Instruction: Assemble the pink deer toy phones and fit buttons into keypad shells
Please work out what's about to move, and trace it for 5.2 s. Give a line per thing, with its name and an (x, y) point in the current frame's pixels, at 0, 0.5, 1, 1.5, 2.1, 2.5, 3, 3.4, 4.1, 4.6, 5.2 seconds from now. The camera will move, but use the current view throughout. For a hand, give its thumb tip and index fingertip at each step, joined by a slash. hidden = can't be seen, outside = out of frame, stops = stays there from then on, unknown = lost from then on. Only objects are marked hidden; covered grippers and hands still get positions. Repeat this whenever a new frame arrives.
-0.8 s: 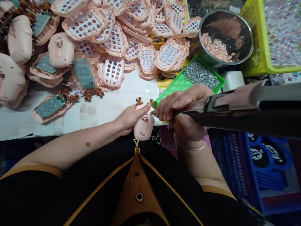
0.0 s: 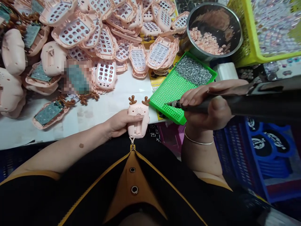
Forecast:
pink deer toy phone with brown antlers: (138, 120) (137, 114) (138, 113) (139, 116) (138, 118) (139, 116) (138, 110) (138, 108) stops
dark electric screwdriver: (245, 104) (237, 96) (232, 114) hidden (175, 111) hidden (245, 112) (242, 104) (243, 108) (236, 146) (222, 132)
left hand: (146, 118)/(146, 117) (145, 110)/(145, 110) (140, 104)/(143, 105) (149, 116)/(147, 109) (148, 115)/(145, 114) (146, 114)/(145, 110) (144, 111)/(143, 105) (144, 109)/(143, 104) (142, 108)/(141, 102) (142, 107)/(140, 100) (145, 108)/(142, 102)
right hand: (212, 98)/(210, 91) (200, 94)/(196, 92) (226, 111)/(218, 104) (184, 129)/(184, 108) (141, 118)/(146, 110) (178, 130)/(180, 116) (202, 102)/(205, 96) (198, 99)/(196, 91) (201, 101)/(202, 95) (200, 140)/(202, 126) (171, 133)/(175, 124)

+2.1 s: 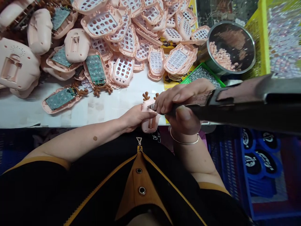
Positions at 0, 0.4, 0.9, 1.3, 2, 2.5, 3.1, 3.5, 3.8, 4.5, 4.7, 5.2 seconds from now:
pink deer toy phone with brown antlers: (150, 116) (150, 115) (150, 109) (150, 107) (148, 106) (148, 106) (150, 106) (149, 106) stops
dark electric screwdriver: (228, 107) (258, 127) (273, 122) (267, 115) (272, 118) (275, 150) (255, 137) (274, 132) (272, 125) (269, 119) (271, 115) (254, 155)
left hand: (162, 115)/(157, 114) (159, 114)/(157, 110) (157, 110)/(155, 105) (157, 109)/(155, 104) (155, 107)/(153, 102) (154, 106)/(152, 100) (158, 108)/(155, 102) (157, 108)/(153, 99) (156, 107)/(152, 99) (157, 107)/(152, 99) (156, 107)/(152, 99) (156, 104)/(151, 97)
right hand: (174, 113)/(180, 106) (227, 126)/(218, 116) (227, 108)/(229, 104) (220, 106)/(216, 98) (226, 108)/(226, 102) (230, 143)/(233, 129) (195, 133)/(197, 126) (246, 127)/(241, 117) (233, 115)/(227, 110) (217, 109)/(217, 102) (215, 109)/(218, 102) (217, 153)/(222, 136)

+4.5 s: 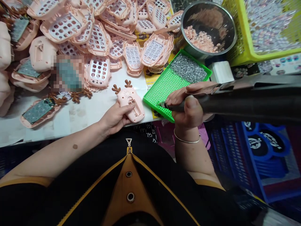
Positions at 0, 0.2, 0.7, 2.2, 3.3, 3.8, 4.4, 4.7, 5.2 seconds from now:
pink deer toy phone with brown antlers: (131, 105) (131, 105) (130, 103) (112, 132) outside hidden hidden hidden hidden
dark electric screwdriver: (230, 102) (232, 98) (202, 148) (197, 184) stops
pink antlered deer shell with green circuit board: (40, 112) (40, 112) (40, 112) (40, 112) (40, 112) (54, 123) (67, 122) (75, 117) (67, 114)
left hand: (137, 105)/(134, 98) (137, 105)/(134, 97) (136, 102)/(132, 96) (100, 155)/(117, 129) outside (1, 134)/(2, 131) (24, 104)/(80, 108) (53, 99)/(82, 102) (42, 107)/(78, 99)
right hand: (184, 99)/(185, 91) (182, 99)/(186, 91) (175, 149)/(176, 130) (122, 149)/(118, 127) (70, 140)/(70, 135) (54, 131)/(45, 130) (98, 125)/(74, 129) (121, 83)/(120, 77) (120, 64)/(130, 70)

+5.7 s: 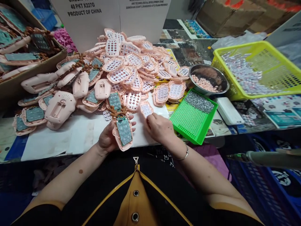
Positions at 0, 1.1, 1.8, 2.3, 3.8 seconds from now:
pink antlered deer shell with green circuit board: (124, 131) (134, 133) (129, 126) (130, 123) (142, 124)
pink keypad front shell: (146, 110) (147, 128) (134, 126) (136, 124) (142, 129)
left hand: (114, 120)/(130, 116) (123, 117)/(135, 118) (139, 125)/(130, 116) (142, 129)/(131, 113) (143, 126)/(138, 123)
right hand: (145, 120)/(148, 123) (157, 130)/(136, 128) (129, 145)/(130, 119) (130, 143)/(132, 118) (145, 131)/(140, 127)

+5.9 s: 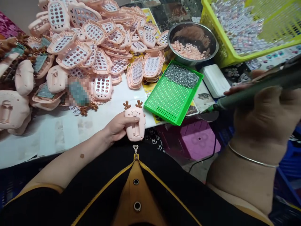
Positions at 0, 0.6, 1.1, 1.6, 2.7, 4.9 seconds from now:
dark electric screwdriver: hidden (214, 86) (204, 87) (204, 87) (170, 101) (157, 102)

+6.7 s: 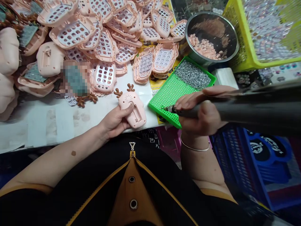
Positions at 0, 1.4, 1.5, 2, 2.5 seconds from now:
dark electric screwdriver: (240, 109) (253, 114) (251, 113) (242, 109) hidden
pink antlered deer shell with green circuit board: (132, 109) (136, 107) stops
left hand: (136, 105)/(136, 101) (142, 101)/(139, 98) stops
right hand: (204, 106)/(204, 97) (226, 113)/(233, 97) (217, 112)/(223, 96) (201, 108)/(204, 98) unknown

